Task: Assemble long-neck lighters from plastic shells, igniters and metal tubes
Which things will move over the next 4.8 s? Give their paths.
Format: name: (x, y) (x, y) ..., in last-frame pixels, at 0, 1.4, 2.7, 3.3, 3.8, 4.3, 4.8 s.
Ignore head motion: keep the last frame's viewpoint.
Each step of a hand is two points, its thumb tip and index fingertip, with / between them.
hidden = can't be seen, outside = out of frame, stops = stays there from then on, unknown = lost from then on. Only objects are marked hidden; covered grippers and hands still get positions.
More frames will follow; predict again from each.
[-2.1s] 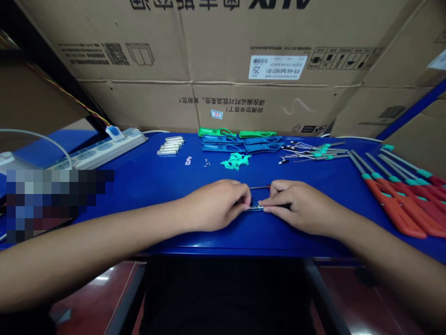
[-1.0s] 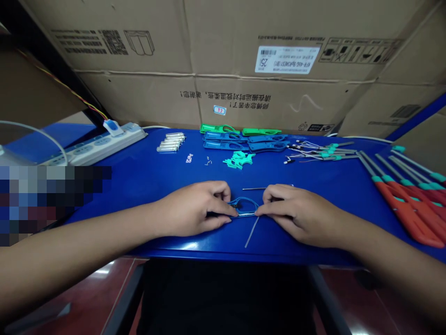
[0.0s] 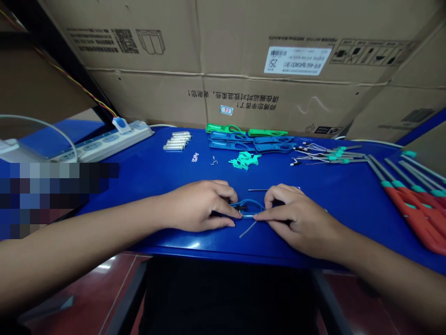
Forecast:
metal tube with teal collar: (256, 216) (281, 207) (287, 203) (282, 205) (279, 211) (279, 211) (291, 205)
left hand: (235, 227)/(245, 221) (233, 218)/(243, 214) (237, 213)/(252, 199) (237, 218)/(250, 205) (240, 206)/(244, 207) (235, 213)/(244, 215) (244, 237)/(252, 233)
right hand: (266, 216)/(251, 221) (253, 210)/(249, 214) (285, 208)/(278, 205) (280, 204)/(271, 198) (266, 211)/(258, 210) (266, 212)/(258, 211) (257, 165)/(252, 160)

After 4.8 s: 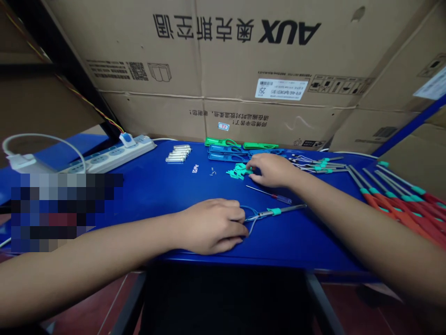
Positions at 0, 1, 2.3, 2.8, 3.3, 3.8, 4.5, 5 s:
blue lighter shell half: (245, 217) (225, 218) (234, 212) (232, 213) (233, 213) (232, 214) (232, 215) (227, 216)
metal tube with teal collar: (282, 210) (282, 210) (268, 210) hidden hidden hidden hidden hidden
teal plastic trigger: (248, 171) (241, 189) (243, 209) (240, 210) stops
left hand: (241, 241)/(249, 237) (242, 193)/(241, 188) (235, 224)/(236, 212) (235, 224)/(235, 213) (235, 223)/(237, 212) (235, 223)/(237, 214) (234, 225)/(237, 214) (232, 225)/(239, 208)
right hand: (252, 175)/(248, 171) (246, 194)/(239, 190) (253, 212)/(247, 215) (250, 213)/(243, 215) (251, 216)/(254, 221) (254, 217)/(253, 220) (248, 216)/(247, 222) (247, 215)/(249, 219)

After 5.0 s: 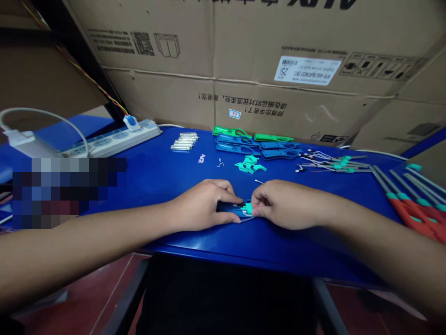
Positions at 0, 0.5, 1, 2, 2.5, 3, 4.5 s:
left hand: (239, 221)/(247, 204) (240, 219)/(243, 204) (242, 219)/(245, 203) (242, 220)/(246, 201) (243, 220)/(249, 200) (243, 220)/(250, 199) (238, 204)/(237, 203)
right hand: (256, 212)/(258, 217) (253, 206)/(253, 210) (250, 211)/(255, 211) (261, 212)/(257, 220) (258, 211)/(256, 220) (257, 212)/(253, 214) (265, 204)/(262, 209)

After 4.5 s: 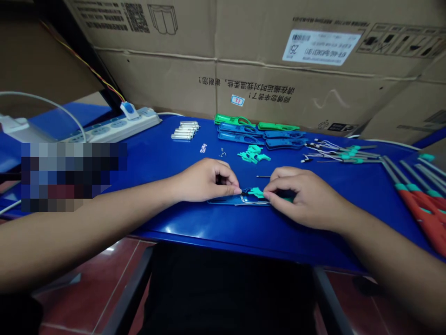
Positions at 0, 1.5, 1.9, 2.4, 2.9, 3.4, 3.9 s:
metal tube with teal collar: hidden (275, 200) (277, 196) (279, 191) (282, 187) (273, 195) (274, 197)
teal plastic trigger: (257, 193) (261, 178) stops
right hand: (269, 194)/(265, 199) (256, 203)/(253, 200) (267, 214)/(262, 215) (267, 202)/(270, 179) (265, 186)/(268, 189) (274, 192)/(268, 189) (273, 200)/(268, 199)

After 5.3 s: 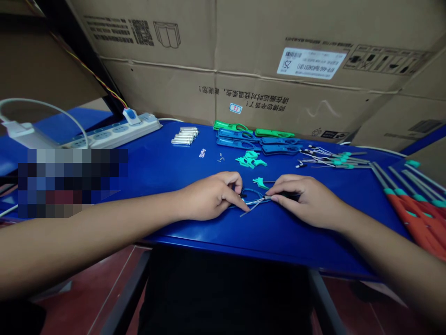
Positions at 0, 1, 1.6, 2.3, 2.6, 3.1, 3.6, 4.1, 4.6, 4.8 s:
teal plastic trigger: (259, 182) (259, 182) (259, 182) (259, 183) (258, 183) (250, 198) stops
right hand: (272, 195)/(265, 197) (273, 194)/(263, 200) (273, 198)/(269, 202) (268, 189)/(268, 191) (268, 189)/(266, 191) (262, 203)/(260, 209) (259, 206)/(253, 199) (261, 203)/(250, 200) (260, 201)/(252, 198) (257, 200)/(250, 201)

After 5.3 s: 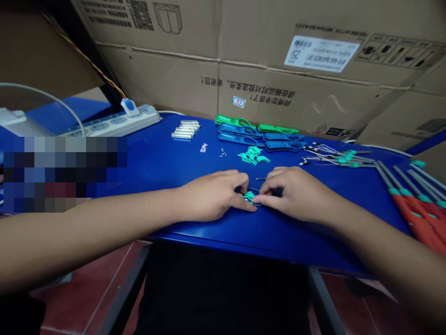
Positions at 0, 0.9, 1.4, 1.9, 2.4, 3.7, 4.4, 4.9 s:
blue lighter shell half: (244, 196) (242, 199) (239, 200) (239, 200) (236, 198) (232, 194) stops
clear lighter gas tank: hidden hidden hidden hidden hidden hidden (184, 133) (196, 119)
left hand: (238, 202)/(256, 210) (241, 194)/(247, 191) (243, 195)/(255, 191) (244, 189)/(255, 189) (241, 189)/(252, 189) (220, 136)/(217, 136) (186, 143)/(184, 139) (204, 118)/(198, 119)
right hand: (255, 199)/(260, 201) (259, 200)/(265, 207) (260, 204)/(257, 210) (260, 204)/(255, 206) (253, 202)/(252, 204) (279, 158)/(274, 161) (231, 153)/(228, 153) (209, 158)/(206, 158)

